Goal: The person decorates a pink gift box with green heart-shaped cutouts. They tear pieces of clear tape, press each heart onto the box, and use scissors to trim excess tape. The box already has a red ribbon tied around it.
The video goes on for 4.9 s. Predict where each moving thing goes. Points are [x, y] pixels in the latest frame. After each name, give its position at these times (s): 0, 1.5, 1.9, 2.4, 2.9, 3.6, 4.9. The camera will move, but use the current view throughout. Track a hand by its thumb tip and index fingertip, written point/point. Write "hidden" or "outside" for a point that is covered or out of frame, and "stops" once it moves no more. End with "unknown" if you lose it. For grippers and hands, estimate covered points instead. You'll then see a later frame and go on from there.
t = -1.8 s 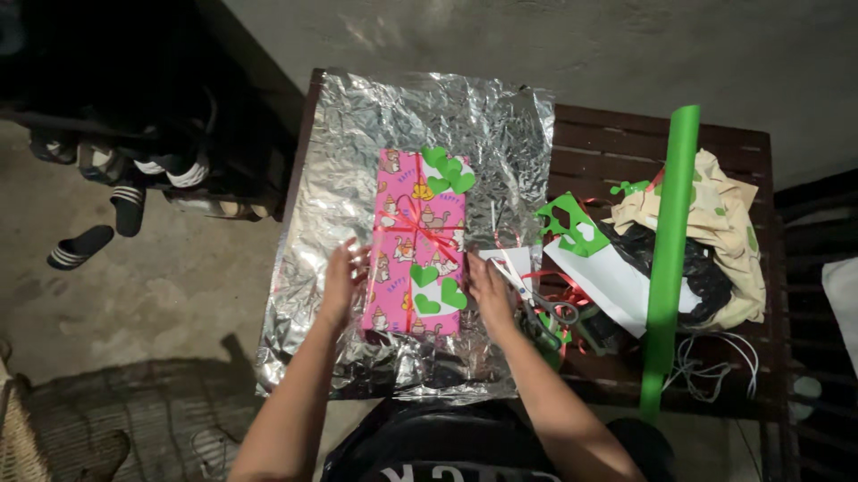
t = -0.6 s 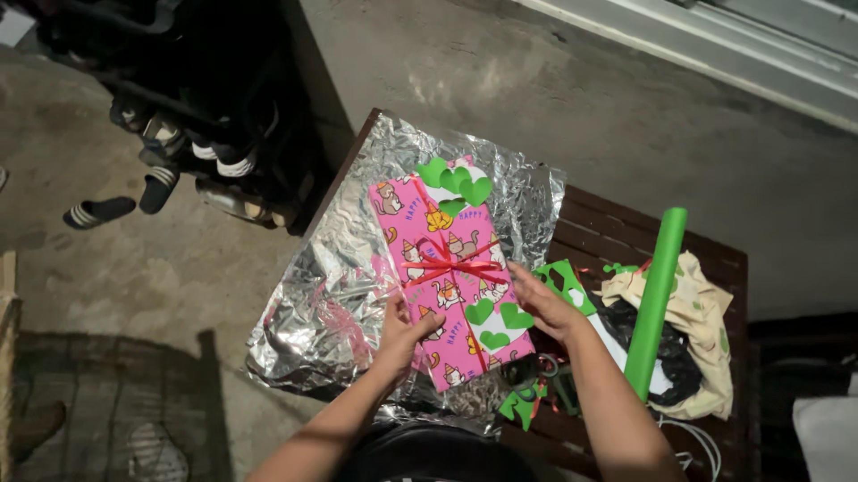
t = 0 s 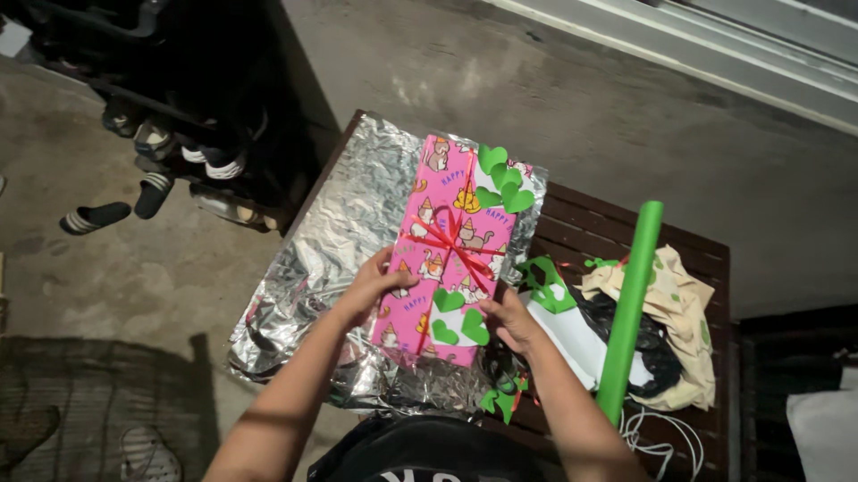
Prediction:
pink gift box with red ribbon and green hearts: [449, 249] [415, 238] [446, 201] [502, 188] [490, 198] [427, 254] [415, 276]
left hand: [412, 279]/[411, 250] [387, 267]/[392, 262] [416, 225]/[418, 232] [431, 212]/[438, 209] [428, 227]/[433, 219] [398, 283]/[400, 283] [407, 317]/[413, 332]
right hand: [482, 304]/[475, 273] [461, 258]/[455, 261] [491, 227]/[477, 230] [534, 223]/[509, 225] [524, 236]/[508, 237] [465, 277]/[459, 279] [459, 285]/[460, 254]

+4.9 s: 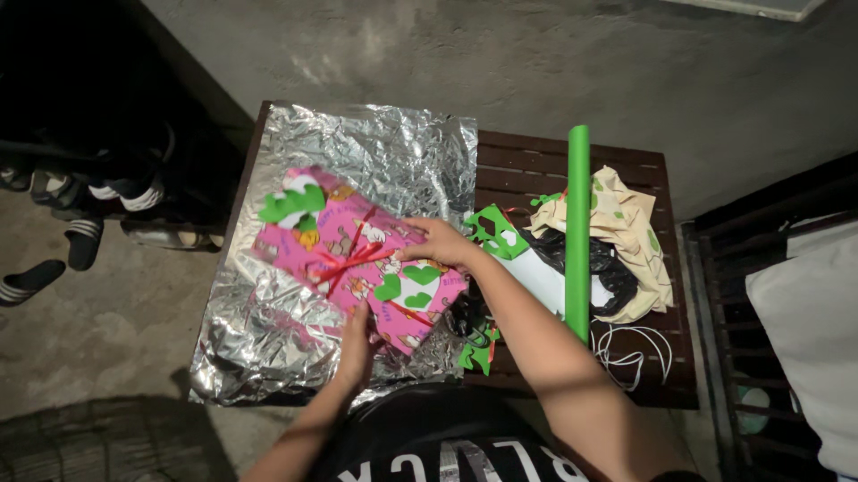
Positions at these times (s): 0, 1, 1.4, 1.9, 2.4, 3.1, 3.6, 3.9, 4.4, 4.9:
pink gift box with red ribbon and green hearts: [355, 261] [399, 223] [406, 223] [397, 193] [367, 243] [366, 252] [341, 277] [367, 268] [402, 250] [365, 250]
left hand: [360, 303]/[372, 316] [352, 248]/[358, 240] [311, 261]/[329, 255] [326, 274]/[368, 259] [278, 262]/[305, 259] [269, 262]/[296, 264] [241, 286]/[261, 262] [262, 277]/[261, 243] [212, 224]/[260, 216] [275, 275]/[289, 263]
right hand: [400, 259]/[396, 228] [390, 276]/[448, 240] [410, 284]/[449, 255] [398, 280]/[429, 243] [371, 353]/[381, 296] [460, 247]/[438, 246] [444, 304]/[442, 228] [470, 280]/[468, 245] [497, 235]/[475, 246] [497, 163]/[454, 194]

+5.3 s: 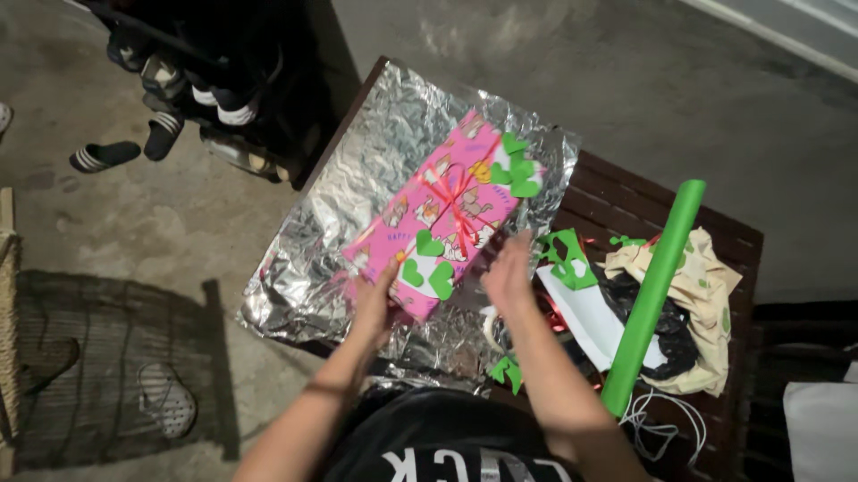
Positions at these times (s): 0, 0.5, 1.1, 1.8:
pink gift box with red ribbon and green hearts: [442, 214] [431, 237] [441, 239] [441, 239]
left hand: [393, 263]/[383, 257] [409, 295]/[404, 299] [399, 290]/[401, 306] [370, 266]/[354, 235]
right hand: [524, 231]/[486, 225] [467, 250]/[463, 239] [490, 247]/[495, 237] [569, 273]/[593, 232]

